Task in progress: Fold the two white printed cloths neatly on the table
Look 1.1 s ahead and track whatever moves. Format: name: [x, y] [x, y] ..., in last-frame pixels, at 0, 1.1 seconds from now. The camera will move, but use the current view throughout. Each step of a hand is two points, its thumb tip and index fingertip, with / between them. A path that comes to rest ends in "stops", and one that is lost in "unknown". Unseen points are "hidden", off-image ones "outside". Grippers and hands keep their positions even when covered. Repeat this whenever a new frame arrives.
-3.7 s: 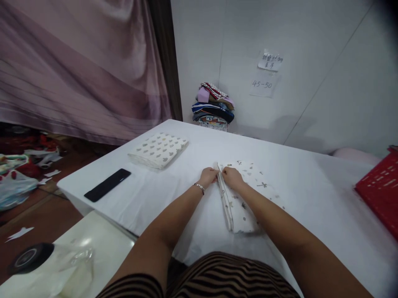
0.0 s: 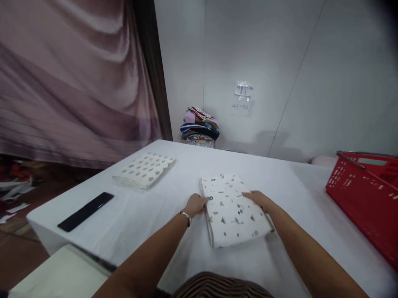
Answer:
left hand: [209, 200]/[205, 201] [217, 198]/[212, 201]
right hand: [243, 193]/[243, 197] [252, 197]/[255, 196]

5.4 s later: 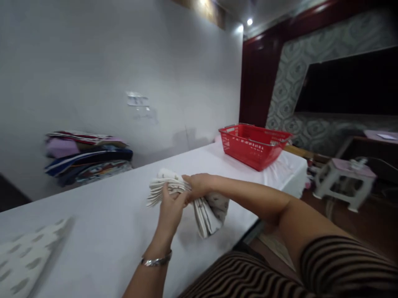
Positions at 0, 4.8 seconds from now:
white mushroom-print cloth: [26, 258] outside
left hand: [186, 193]/[166, 182] [4, 268]/[6, 261]
right hand: [186, 206]/[182, 183] [173, 229]/[171, 232]

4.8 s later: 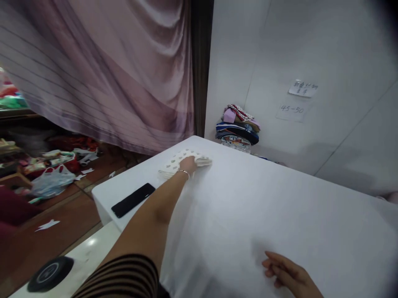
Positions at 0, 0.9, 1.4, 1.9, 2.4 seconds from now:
white mushroom-print cloth: [183, 164] [302, 274] [288, 252] [292, 251] [285, 260]
left hand: [194, 165]/[195, 161] [269, 185]/[267, 179] [283, 177]/[282, 169] [275, 228]/[277, 231] [213, 202]/[214, 203]
right hand: [273, 265]/[265, 258] outside/[348, 273] [344, 261]/[337, 253] [353, 260]/[343, 255] [344, 267]/[336, 254]

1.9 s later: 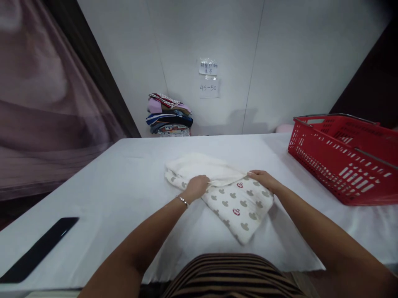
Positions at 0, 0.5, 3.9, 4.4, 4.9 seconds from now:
white mushroom-print cloth: [221, 190] [218, 198] [201, 201] [220, 218] [223, 216]
left hand: [207, 183]/[209, 184] [153, 193]/[157, 193] unknown
right hand: [247, 174]/[246, 175] [246, 181]/[244, 177] [223, 170]/[221, 160] [258, 170]/[256, 168] [283, 234]/[264, 222]

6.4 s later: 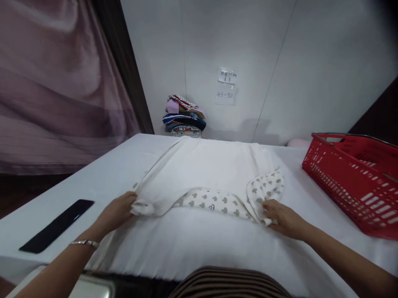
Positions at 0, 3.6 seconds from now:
white mushroom-print cloth: [205, 178] [212, 199]
left hand: [136, 205]/[139, 202] [180, 164]/[181, 161]
right hand: [269, 223]/[271, 224] [246, 199]/[241, 196]

